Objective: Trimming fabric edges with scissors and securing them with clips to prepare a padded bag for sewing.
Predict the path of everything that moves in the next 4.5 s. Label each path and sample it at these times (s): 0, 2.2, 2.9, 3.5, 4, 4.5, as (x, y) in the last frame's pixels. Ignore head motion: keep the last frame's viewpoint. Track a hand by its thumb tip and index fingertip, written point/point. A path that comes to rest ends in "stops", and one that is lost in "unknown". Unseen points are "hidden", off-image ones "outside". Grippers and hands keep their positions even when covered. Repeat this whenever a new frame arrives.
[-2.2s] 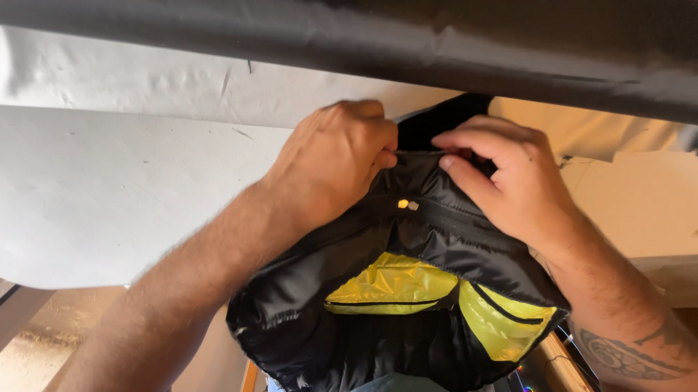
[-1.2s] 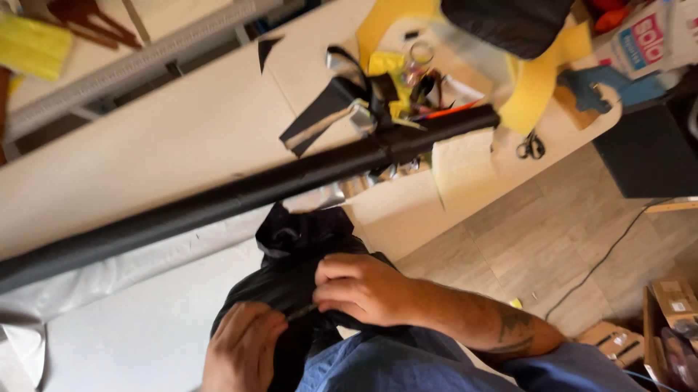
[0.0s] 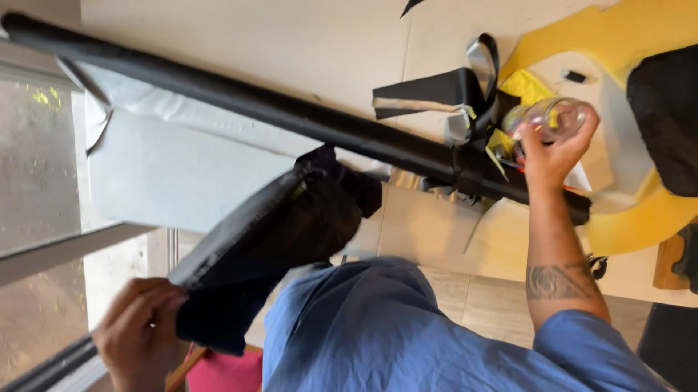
black padded bag with yellow lining: (256, 256) hidden (67, 287) outside outside outside
clear glass jar: (548, 122) (351, 83) stops
crumpled black fabric piece: (349, 180) (326, 192) (471, 97) stops
bunch of colorful sewing clips: (537, 122) (242, 164) stops
green and clear sewing clip: hidden hidden hidden hidden (207, 169) outside
right hand: (531, 122)/(571, 107) (302, 181)/(299, 154) (376, 159)/(370, 143) (274, 186)/(284, 177) (209, 162)/(204, 162) outside

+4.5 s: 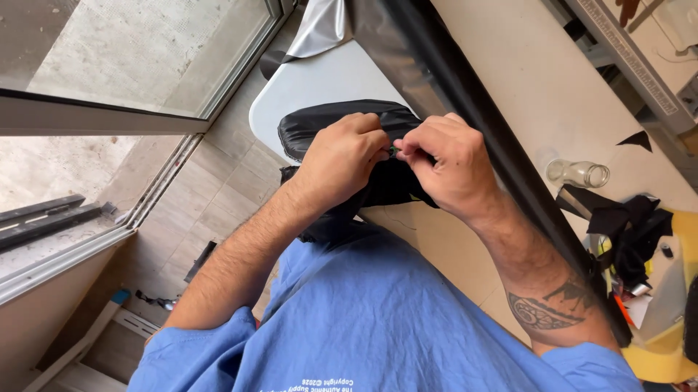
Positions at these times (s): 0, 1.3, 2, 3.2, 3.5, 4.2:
black padded bag with yellow lining: (354, 158) (397, 199) (417, 200) (450, 182) (430, 179) (410, 182)
green sewing clip: hidden hidden hidden hidden (464, 193) (434, 195)
left hand: (385, 151)/(376, 152) (416, 202)/(410, 195) (420, 203)/(417, 194) (451, 190)/(428, 191) (446, 188)/(423, 189) (442, 194)/(419, 197)
right hand: (401, 145)/(407, 154) (430, 207)/(438, 206) (451, 213)/(457, 216) (440, 200)/(443, 201) (464, 194)/(466, 193) (439, 192)/(445, 185)

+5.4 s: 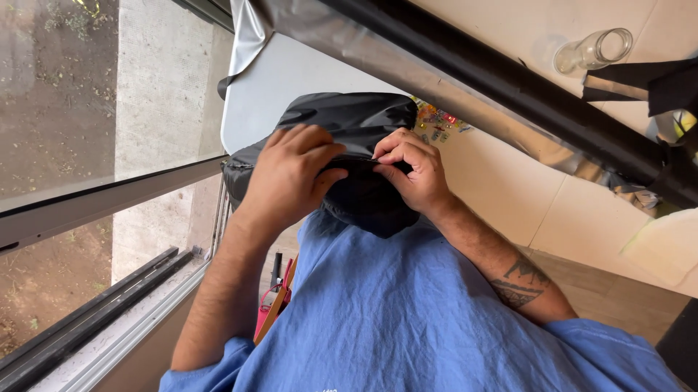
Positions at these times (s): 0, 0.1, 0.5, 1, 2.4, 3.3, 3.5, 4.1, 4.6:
black padded bag with yellow lining: (338, 161) (343, 155) (341, 158) (346, 153) (306, 172) (314, 187) (317, 188) (305, 200) (287, 181)
pink sewing clip: hidden hidden hidden hidden (332, 177) (310, 180) (309, 188) (245, 189) hidden
left hand: (344, 169)/(337, 153) (351, 167)/(339, 160) (346, 160)/(334, 168) (334, 166)/(323, 174) (321, 179)/(312, 190) (295, 185)/(292, 189) (293, 194)/(291, 196) (240, 193)/(237, 190) (271, 182)/(257, 171)
right hand: (370, 162)/(381, 162) (371, 160)/(381, 161) (382, 163)/(392, 164) (434, 147)/(436, 141) (351, 168)/(353, 149) (362, 194)/(372, 191) (356, 192)/(360, 190) (311, 196)/(323, 196) (271, 181)/(283, 181)

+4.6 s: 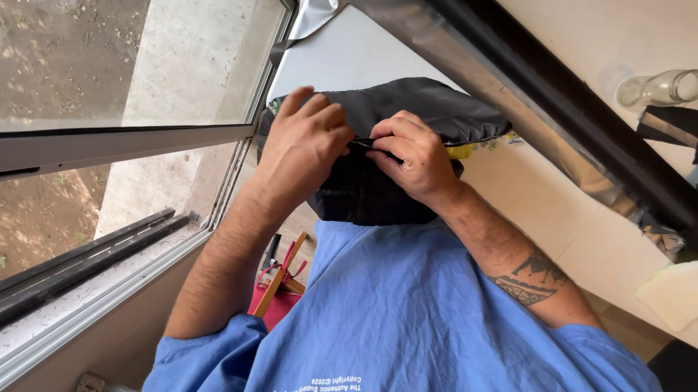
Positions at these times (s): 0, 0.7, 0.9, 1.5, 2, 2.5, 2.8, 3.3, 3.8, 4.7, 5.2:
black padded bag with yellow lining: (376, 150) (382, 130) (393, 131) (385, 128) (381, 138) (383, 136) (387, 137) (399, 132) (400, 135) (387, 140) (375, 141)
green and clear sewing clip: (274, 106) (283, 90) (297, 82) (301, 92) (297, 83) (294, 85) (297, 91) (306, 85) (293, 88) (285, 98) (293, 101)
green sewing clip: hidden hidden hidden (314, 108) (308, 97) (304, 102) (307, 103) (312, 100) (298, 97) (298, 110) (311, 113)
pale green sewing clip: hidden hidden hidden hidden hidden hidden hidden hidden hidden (511, 140) (413, 134)
left hand: (356, 149)/(342, 135) (359, 144)/(337, 133) (362, 130)/(341, 129) (370, 127)/(357, 133) (386, 146)/(377, 129) (384, 130)/(369, 141) (389, 129)/(371, 139) (385, 131)/(370, 140) (380, 124)/(363, 131) (386, 131)/(365, 137) (400, 138)/(377, 146)
right hand: (365, 146)/(375, 149) (380, 137)/(386, 147) (385, 134)/(389, 145) (391, 140)/(400, 148) (384, 137)/(395, 149) (396, 141)/(403, 145) (410, 137)/(416, 149) (498, 128)/(501, 129) (469, 153)/(469, 160) (512, 144)/(515, 139) (411, 141)/(422, 130)

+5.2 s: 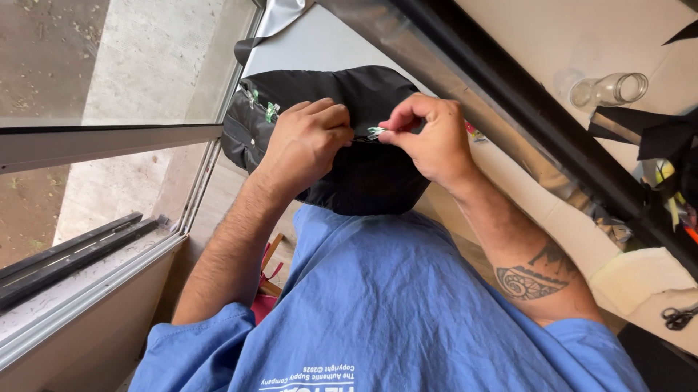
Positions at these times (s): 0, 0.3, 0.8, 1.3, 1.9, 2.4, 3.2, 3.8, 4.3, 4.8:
black padded bag with yellow lining: (338, 139) (342, 137) (338, 146) (353, 148) (352, 168) (377, 171) (385, 164) (397, 152) (403, 147) (413, 143)
green and clear sewing clip: (253, 98) (258, 92) (261, 102) (295, 97) (444, 169) (455, 165) (470, 158) hidden hidden (462, 167)
green sewing clip: (272, 111) (278, 109) (283, 109) (331, 99) (461, 178) hidden hidden hidden hidden (491, 170)
pink sewing clip: hidden hidden (310, 121) (368, 103) hidden hidden hidden hidden hidden (502, 168)
left hand: (362, 136)/(341, 145) (366, 136)/(347, 145) (209, 98)/(215, 54) (278, 112)/(280, 86) (371, 139)/(370, 132) (412, 141)/(409, 125) (422, 139)/(403, 138) (432, 140)/(425, 133) (431, 155)/(410, 148) (415, 150)/(393, 151)
right hand: (375, 140)/(384, 128) (365, 144)/(367, 134) (363, 135)/(364, 133) (407, 121)/(411, 117) (486, 156)/(484, 145) (419, 162)/(429, 155) (429, 159)/(440, 156) (429, 148)/(429, 148) (437, 150)/(437, 149) (460, 147)/(466, 141)

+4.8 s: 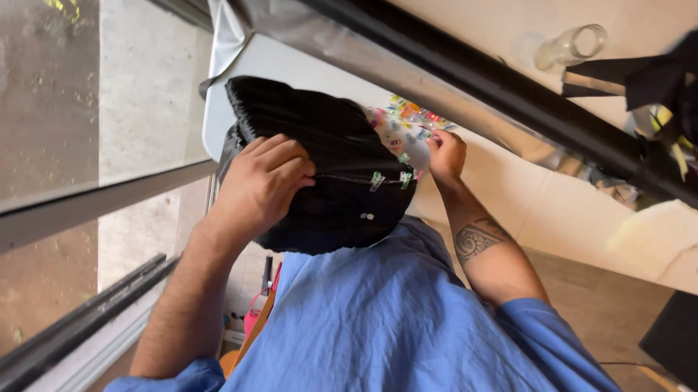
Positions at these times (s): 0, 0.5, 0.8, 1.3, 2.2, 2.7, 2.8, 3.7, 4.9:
black padded bag with yellow lining: (322, 169) (311, 170) (313, 174) (308, 177) (313, 179) (319, 178) (320, 177) (292, 182) (302, 165)
green and clear sewing clip: (376, 181) (372, 179) (380, 174) (364, 166) hidden hidden hidden hidden hidden
green sewing clip: (406, 179) (401, 177) (394, 177) (383, 178) hidden hidden hidden hidden hidden
small translucent sewing clip: hidden (441, 131) (386, 159) (373, 152) hidden hidden hidden hidden hidden
left hand: (322, 176)/(307, 179) (320, 178)/(303, 178) (329, 178)/(313, 176) (336, 180)/(317, 175) (302, 172)/(286, 154) (320, 184)/(309, 177) (319, 178)/(309, 168) (344, 154)/(333, 153) (364, 153)/(349, 156)
right hand: (429, 140)/(434, 133) (441, 136)/(441, 132) (386, 162)/(409, 158) (368, 161)/(388, 155) (349, 175)/(356, 175) (361, 165)/(368, 166) (361, 166)/(369, 167) (373, 151)/(378, 149) (414, 126)/(423, 120)

